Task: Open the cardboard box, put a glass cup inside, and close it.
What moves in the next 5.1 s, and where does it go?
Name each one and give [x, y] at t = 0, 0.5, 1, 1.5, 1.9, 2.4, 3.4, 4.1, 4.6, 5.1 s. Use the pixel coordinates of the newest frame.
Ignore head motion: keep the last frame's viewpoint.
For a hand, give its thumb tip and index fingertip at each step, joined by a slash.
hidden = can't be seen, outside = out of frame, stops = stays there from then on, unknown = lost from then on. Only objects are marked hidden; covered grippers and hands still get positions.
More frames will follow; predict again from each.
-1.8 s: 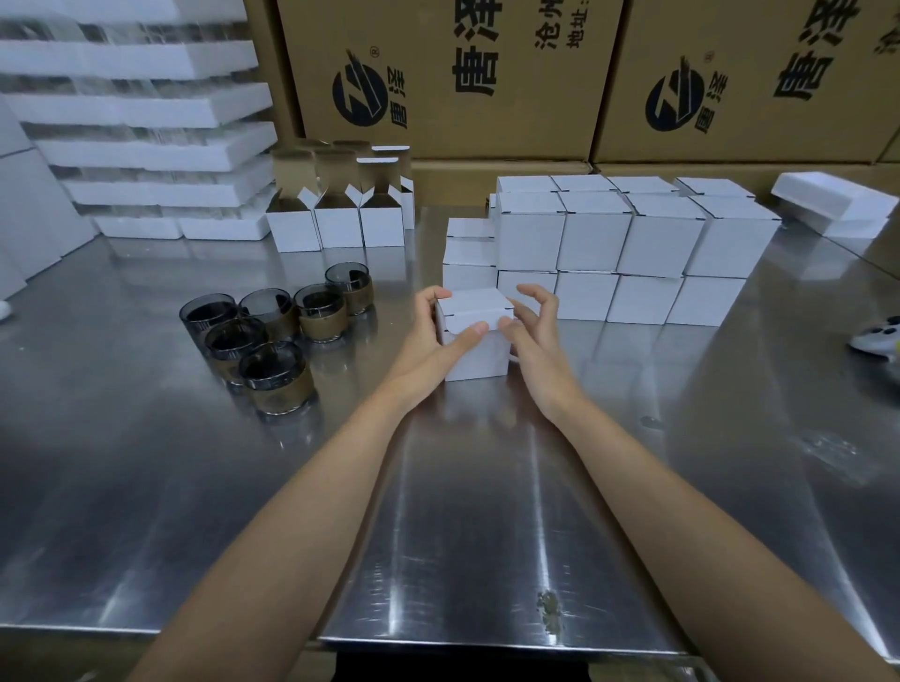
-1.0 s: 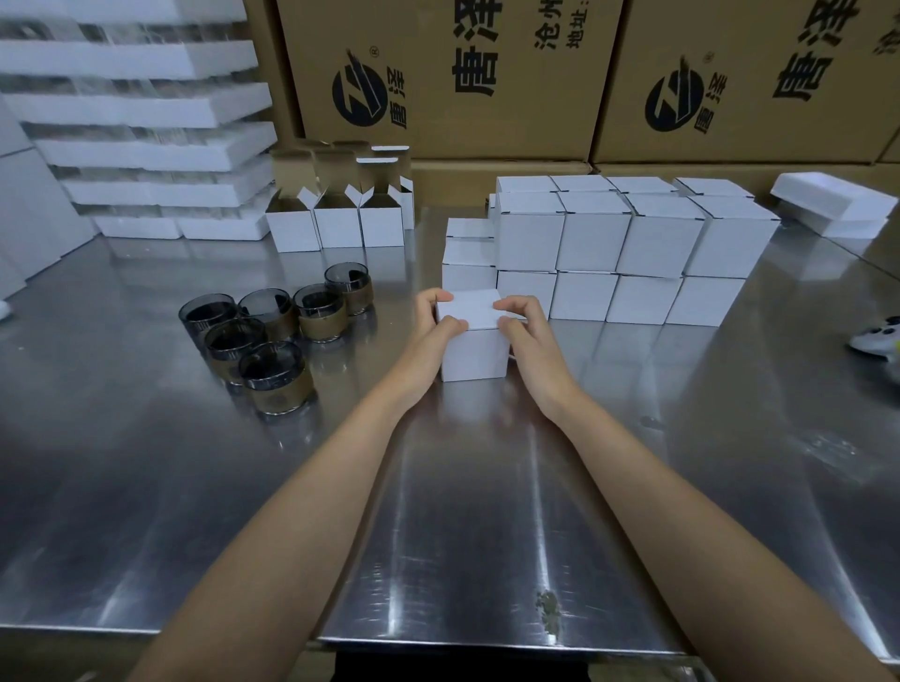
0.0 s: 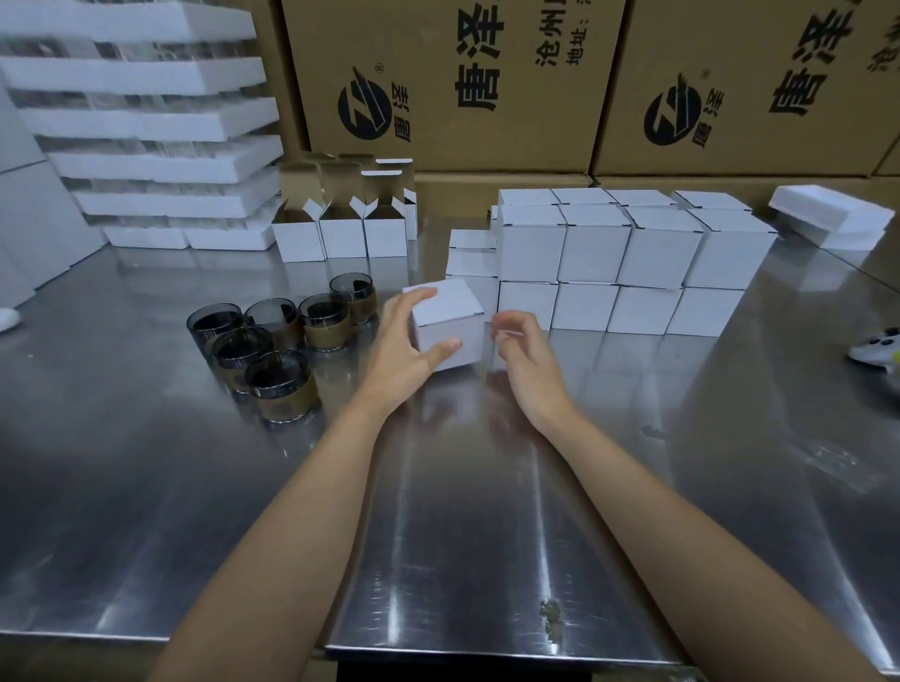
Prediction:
small white cardboard box: [449, 323] [469, 312] [475, 296] [474, 290] [464, 283] stops
small white cardboard box: [385, 232] [385, 232] [385, 232] [385, 232] [385, 232] [385, 232] [385, 232] [394, 227] [398, 203] [500, 318]
smoky glass cup with brown sleeve: [283, 387] [283, 387] [283, 387] [283, 387] [283, 387] [283, 387] [392, 301] [402, 304] stops
left hand: [457, 340]/[438, 293] [469, 328]/[440, 276] [464, 313]/[438, 268] [463, 308]/[426, 265] [448, 320]/[451, 318] [405, 326]/[400, 314] [429, 311]/[447, 300] [387, 229]/[390, 222] [383, 185]/[389, 174] [481, 308]/[503, 298]
right hand: [502, 337]/[492, 320] [507, 338]/[494, 314] [488, 344]/[487, 313] [485, 347]/[487, 307] [484, 349]/[471, 325] [474, 361]/[459, 354] [463, 350]/[464, 353] [442, 332]/[445, 342] [443, 330]/[448, 343] [558, 324]/[540, 313]

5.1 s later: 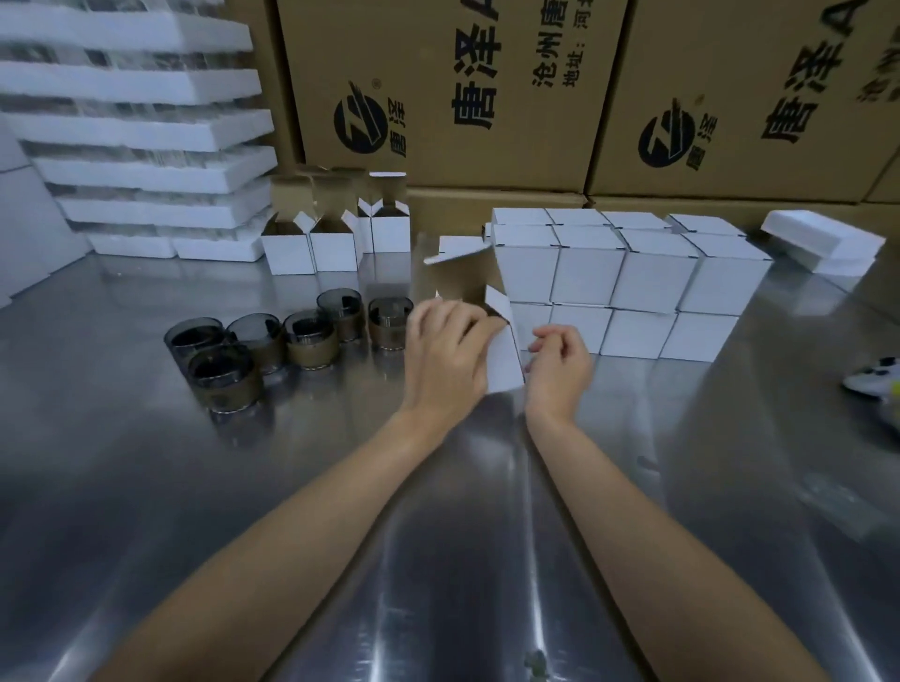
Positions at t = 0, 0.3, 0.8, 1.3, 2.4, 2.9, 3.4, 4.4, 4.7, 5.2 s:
small white cardboard box: [489, 342] [510, 371] [495, 365] [494, 360] [489, 357] [485, 373] [479, 376] [474, 382] stops
smoky glass cup with brown sleeve: [390, 323] [390, 323] [390, 323] [390, 323] [403, 333] [412, 340] [385, 275] [481, 349] [485, 362] [478, 360]
left hand: [471, 331]/[493, 321] [505, 370]/[522, 361] [490, 343]/[471, 318] [437, 339]/[445, 324] [422, 349]/[383, 293] [438, 353]/[394, 326] [391, 269]/[370, 255] [483, 360]/[460, 352] [479, 359]/[457, 368] [470, 350]/[467, 355]
right hand: [550, 347]/[532, 336] [585, 359]/[563, 350] [511, 334]/[522, 320] [551, 349]/[530, 325] [491, 355]/[520, 314] [490, 373]/[524, 303] [481, 378]/[509, 310] [478, 380]/[505, 316] [475, 377]/[505, 315] [471, 377]/[503, 312]

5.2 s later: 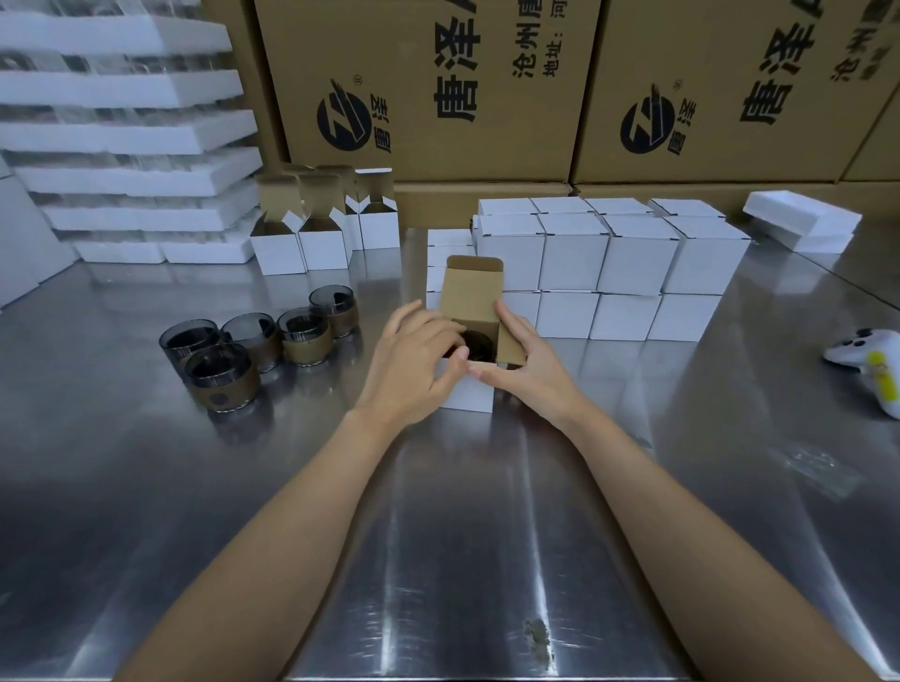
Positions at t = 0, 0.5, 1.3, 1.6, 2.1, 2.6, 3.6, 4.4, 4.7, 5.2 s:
small white cardboard box: [471, 371] [464, 368] [464, 366] [464, 368] [464, 367] [464, 366] [463, 366] [401, 241] [432, 223] [448, 210]
left hand: [462, 338]/[459, 343] [437, 322]/[462, 325] [439, 338]/[444, 322] [439, 340]/[446, 322] [443, 333]/[449, 313] [457, 330]/[448, 321] [462, 353]/[450, 321] [409, 239]/[364, 212] [442, 221]/[411, 198] [456, 215]/[436, 192]
right hand: [464, 364]/[493, 301] [468, 366]/[493, 302] [504, 319]/[478, 313] [476, 348]/[470, 317] [477, 343]/[478, 312] [470, 352]/[477, 320] [479, 352]/[474, 323] [483, 346]/[460, 323] [469, 358]/[448, 354] [459, 364]/[443, 368]

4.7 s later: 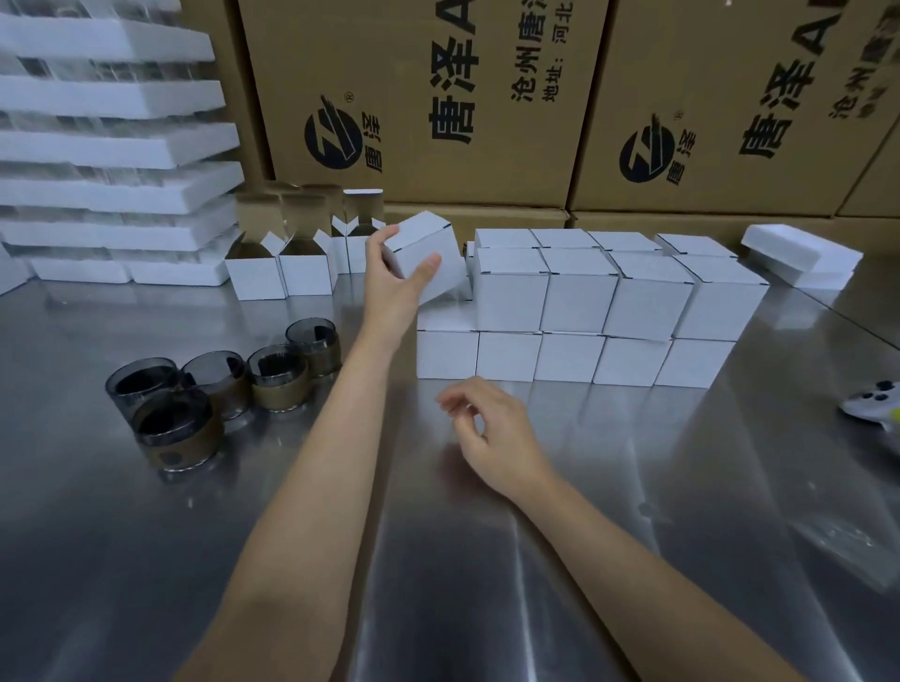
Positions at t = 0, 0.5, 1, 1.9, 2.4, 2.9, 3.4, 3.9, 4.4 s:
small white cardboard box: [425, 257] [442, 239] [449, 244] stops
small white cardboard box: [307, 269] [307, 269] [307, 269] [307, 269] [307, 269] [303, 263] [324, 260] [384, 270] [462, 402]
left hand: [436, 254]/[402, 228] [450, 244]/[429, 218] [400, 228]/[388, 223] [438, 379]/[448, 391] [352, 265]/[359, 276] [343, 261]/[328, 245] [320, 263]/[324, 245] [395, 291]/[393, 274] [475, 410]/[480, 398]
right hand: [463, 411]/[440, 404] [452, 413]/[434, 417] [459, 410]/[440, 416] [451, 392]/[446, 402] [455, 388]/[450, 402] [454, 386]/[453, 399] [454, 381]/[454, 394] [491, 375]/[469, 381] [515, 387]/[497, 383]

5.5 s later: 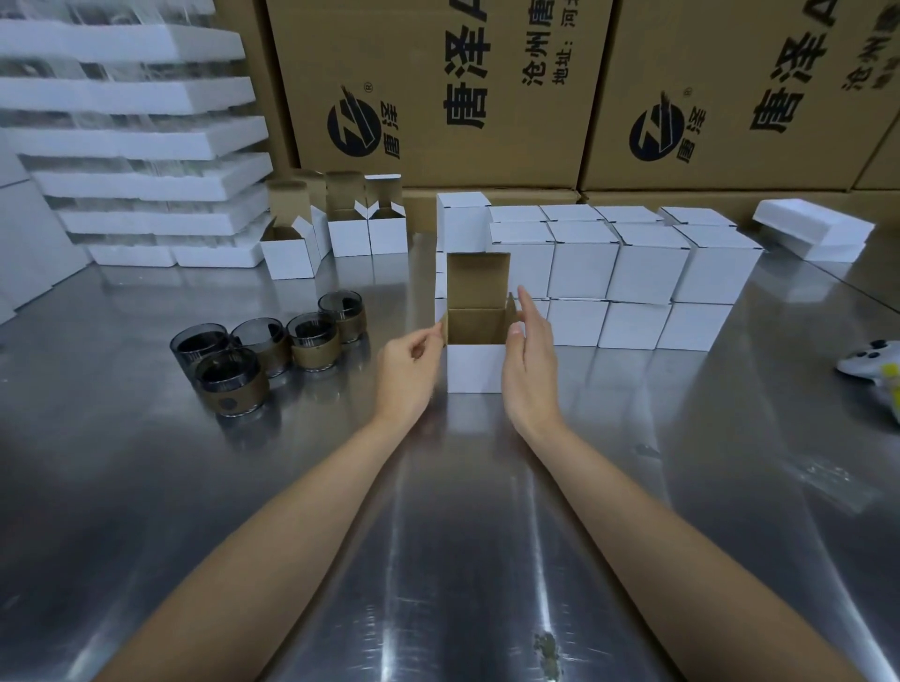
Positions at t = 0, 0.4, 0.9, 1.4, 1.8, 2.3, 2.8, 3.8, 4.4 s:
small white cardboard box: [477, 352] [478, 353] [472, 359] [466, 362] [466, 363] [467, 362] [463, 367] stops
smoky glass cup with brown sleeve: [314, 340] [314, 340] [314, 340] [316, 341] [404, 342] [401, 340] [363, 286] [455, 333] [459, 342]
left hand: [431, 331]/[446, 322] [449, 327]/[442, 324] [422, 321]/[432, 345] [381, 350]/[362, 309] [427, 357]/[419, 319] [422, 360]/[377, 310] [362, 287]/[340, 275] [465, 350]/[447, 327] [463, 349]/[457, 327]
right hand: [518, 325]/[519, 289] [522, 336]/[495, 329] [486, 339]/[502, 308] [481, 342]/[499, 310] [483, 341]/[501, 309] [484, 340]/[501, 309] [478, 345]/[493, 310] [480, 342]/[477, 309] [481, 342]/[476, 335]

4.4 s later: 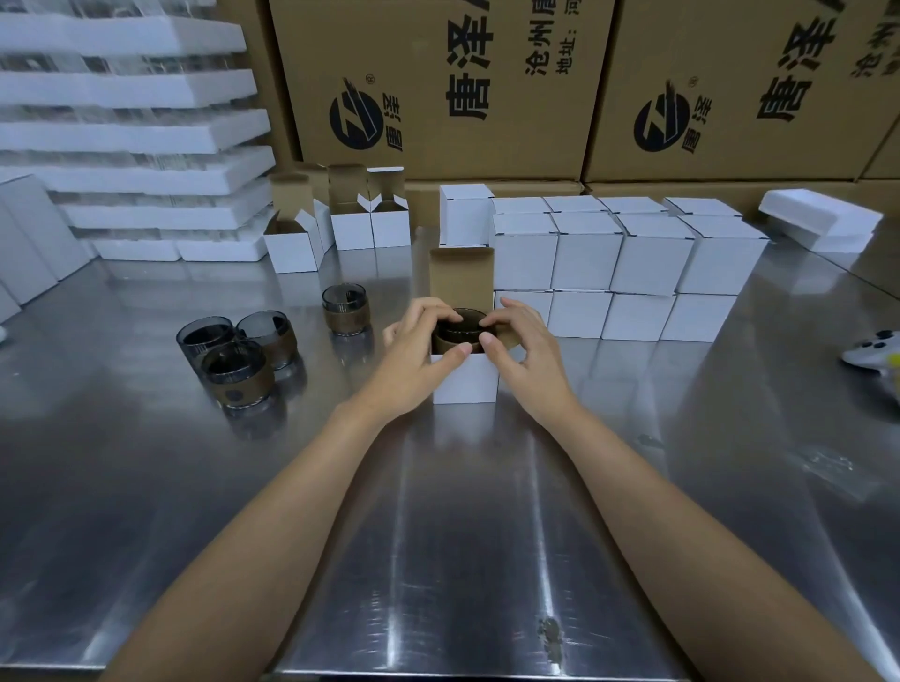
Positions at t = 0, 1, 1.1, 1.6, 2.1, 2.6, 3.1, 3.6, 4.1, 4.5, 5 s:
left hand: [467, 340]/[460, 319] [380, 308]/[396, 299] [402, 323]/[410, 314] [445, 338]/[457, 315] [441, 339]/[455, 312] [439, 330]/[448, 321] [474, 351]/[451, 323] [461, 339]/[448, 322] [456, 332]/[446, 317] [464, 347]/[447, 322] [450, 350]/[451, 327]
right hand: [484, 333]/[480, 326] [545, 312]/[532, 299] [534, 325]/[513, 311] [513, 320]/[487, 324] [484, 334]/[473, 316] [482, 329]/[477, 309] [484, 331]/[473, 315] [478, 333]/[473, 318] [475, 328]/[474, 314] [469, 338]/[472, 316] [472, 350]/[473, 320]

